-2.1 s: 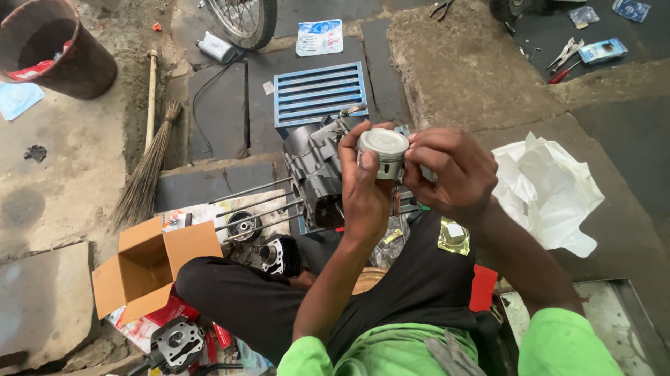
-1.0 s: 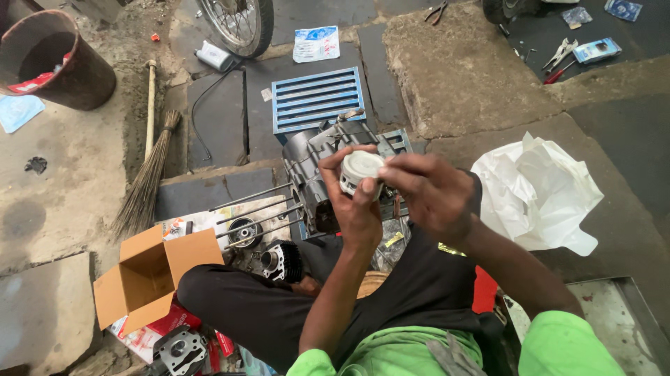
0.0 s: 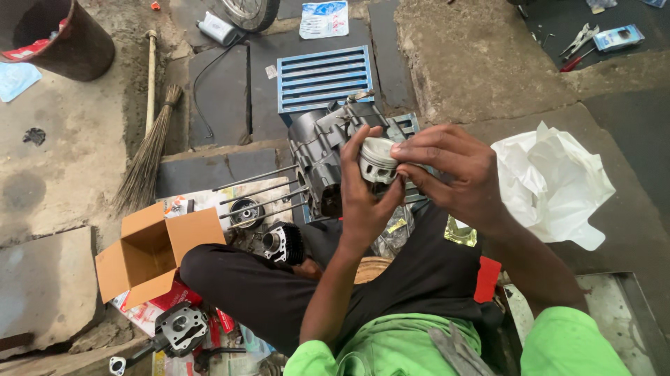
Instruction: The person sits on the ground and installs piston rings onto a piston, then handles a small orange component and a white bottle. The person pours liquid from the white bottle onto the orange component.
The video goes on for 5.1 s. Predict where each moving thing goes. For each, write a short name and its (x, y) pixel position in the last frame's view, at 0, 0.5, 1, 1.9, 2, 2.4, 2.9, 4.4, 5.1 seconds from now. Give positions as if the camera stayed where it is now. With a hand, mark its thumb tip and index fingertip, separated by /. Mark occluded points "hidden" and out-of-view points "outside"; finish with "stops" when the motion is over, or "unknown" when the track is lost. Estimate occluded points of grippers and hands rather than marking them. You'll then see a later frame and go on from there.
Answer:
silver piston: (379, 160) (377, 163) (374, 166) (382, 161) (380, 162) (385, 165) (391, 166) (361, 164) (373, 167)
thin metal piston ring: hidden hidden hidden hidden hidden hidden hidden (472, 218) (376, 162)
left hand: (402, 173)/(364, 126) (397, 177)/(367, 131) (376, 176)/(369, 134) (394, 187)/(366, 105) (394, 187)/(363, 108) (397, 188)/(374, 135) (401, 185)/(387, 136) (382, 191)/(365, 142) (390, 198)/(381, 143)
right hand: (403, 169)/(399, 149) (400, 168)/(404, 156) (398, 168)/(406, 159) (398, 182)/(367, 141) (394, 182)/(364, 139) (393, 191)/(373, 137) (400, 189)/(393, 131) (485, 213)/(484, 215) (398, 141)/(390, 135)

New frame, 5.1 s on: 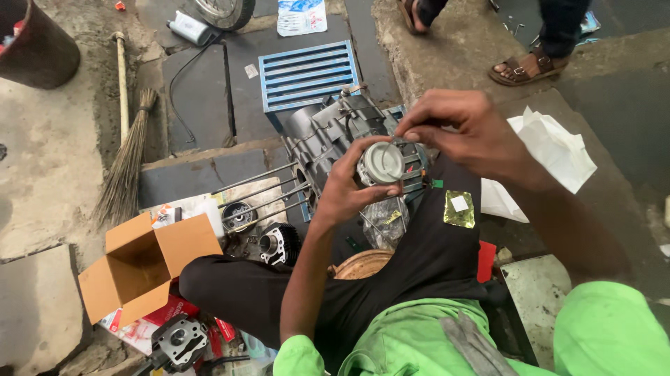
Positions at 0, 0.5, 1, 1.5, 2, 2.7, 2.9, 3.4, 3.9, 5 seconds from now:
silver piston: (381, 164) (390, 161) (370, 153) (370, 153) (369, 153) (371, 158) (371, 158) (370, 158) stops
thin metal piston ring: (389, 159) (393, 160) (371, 149) (371, 148) (369, 149) (374, 154) (374, 154) (372, 154) stops
left hand: (401, 194)/(388, 139) (376, 166)/(389, 139) (357, 157)/(374, 129) (347, 152)/(372, 123) (342, 153)/(368, 126) (343, 152)/(373, 132) (345, 154)/(373, 132) (353, 149)/(370, 131) (352, 148)/(374, 125) (353, 155)/(371, 126)
right hand: (411, 136)/(403, 130) (384, 141)/(379, 133) (385, 181)/(374, 166) (382, 173)/(383, 163) (383, 160)/(389, 156) (387, 173)/(393, 163) (394, 172)/(395, 164) (394, 173)/(393, 162) (403, 167)/(397, 154) (397, 170)/(389, 159)

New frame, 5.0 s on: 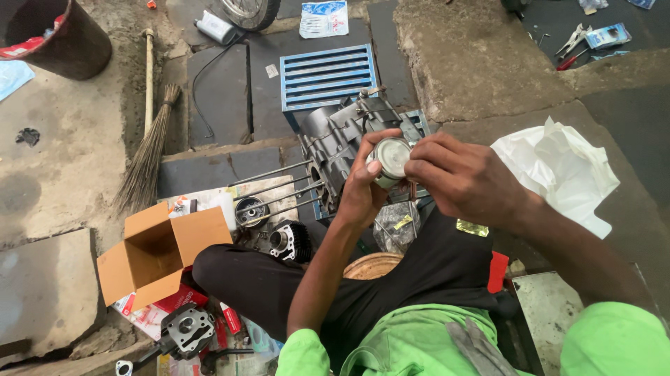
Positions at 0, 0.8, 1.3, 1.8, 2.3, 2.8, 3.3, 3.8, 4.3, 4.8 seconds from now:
silver piston: (389, 161) (390, 162) (393, 165) (392, 164) (387, 168) (385, 173) (380, 171) (375, 163) (379, 165) (382, 162)
thin metal piston ring: (393, 157) (393, 158) (394, 162) (393, 161) (389, 165) (388, 170) hidden hidden hidden hidden
left hand: (375, 162)/(394, 134) (376, 165)/(389, 133) (376, 167)/(390, 137) (373, 167)/(394, 137) (369, 167)/(390, 139) (367, 175)/(383, 148) (371, 178)/(374, 148) (352, 156)/(370, 136) (351, 156)/(375, 138) (356, 155)/(376, 137)
right hand: (418, 180)/(411, 168) (427, 184)/(407, 170) (419, 186)/(403, 176) (420, 186)/(403, 178) (417, 187)/(401, 181) (409, 186)/(410, 175) (392, 189)/(408, 177) (393, 171)/(401, 156) (400, 172)/(392, 163) (395, 174)/(384, 160)

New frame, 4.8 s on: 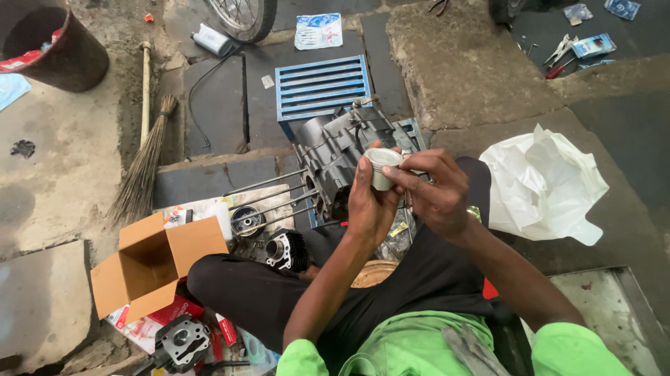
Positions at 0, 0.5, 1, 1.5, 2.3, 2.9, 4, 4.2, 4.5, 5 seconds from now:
silver piston: (383, 168) (376, 165) (369, 175) (379, 177) (374, 187) (382, 191) (393, 183) (398, 181) (387, 158) (401, 163)
left hand: (357, 162)/(377, 144) (364, 182)/(363, 145) (386, 206)/(360, 150) (399, 206)/(368, 153) (394, 215)/(366, 160) (405, 227)/(377, 163) (397, 218)/(394, 147) (397, 206)/(392, 156) (409, 180)/(378, 151) (418, 194)/(381, 150)
right hand: (397, 179)/(386, 166) (395, 178)/(392, 178) (396, 186)/(392, 189) (395, 192)/(395, 196) (403, 193)/(400, 196) (409, 191)/(425, 187) (415, 200)/(386, 168) (417, 198)/(391, 157) (398, 194)/(400, 137) (408, 179)/(405, 144)

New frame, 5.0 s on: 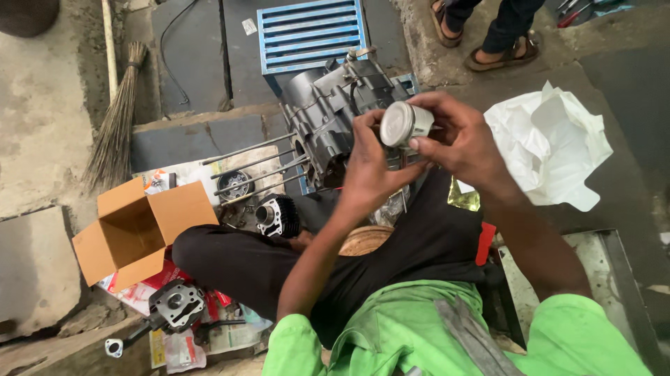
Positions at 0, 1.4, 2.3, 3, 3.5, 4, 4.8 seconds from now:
silver piston: (405, 125) (400, 132) (396, 133) (402, 133) (419, 114) (346, 127) (330, 132)
left hand: (422, 161)/(382, 110) (393, 158)/(381, 111) (393, 161)/(383, 108) (400, 165)/(391, 112) (293, 121)/(257, 91) (338, 180)/(286, 103) (336, 161)/(314, 108)
right hand: (413, 144)/(410, 104) (409, 152)/(396, 107) (408, 150)/(396, 109) (414, 147)/(402, 111) (418, 133)/(419, 89) (347, 152)/(348, 102) (342, 151)/(333, 105)

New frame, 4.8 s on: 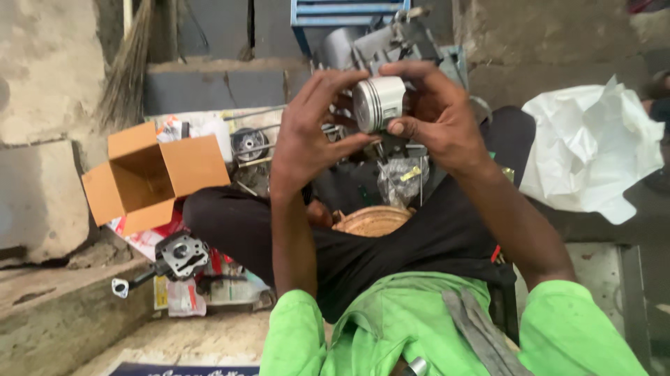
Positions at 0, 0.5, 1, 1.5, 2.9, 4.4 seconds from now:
silver piston: (379, 103) (397, 103) (405, 108) (461, 215) (483, 219) (488, 218)
gold foil packet: (507, 174) (507, 174) (507, 174) (507, 174) (553, 184) hidden
small orange component: (456, 136) (456, 136) (456, 136) (456, 136) (456, 136) (485, 153)
left hand: (377, 138)/(366, 72) (397, 131)/(386, 74) (406, 139)/(400, 82) (441, 234)/(468, 195) (465, 231)/(488, 203) (447, 178)/(439, 147)
right hand: (391, 128)/(388, 72) (432, 86)/(395, 68) (471, 82)/(439, 76) (501, 170)/(517, 151) (546, 161)/(544, 163) (498, 141)/(502, 132)

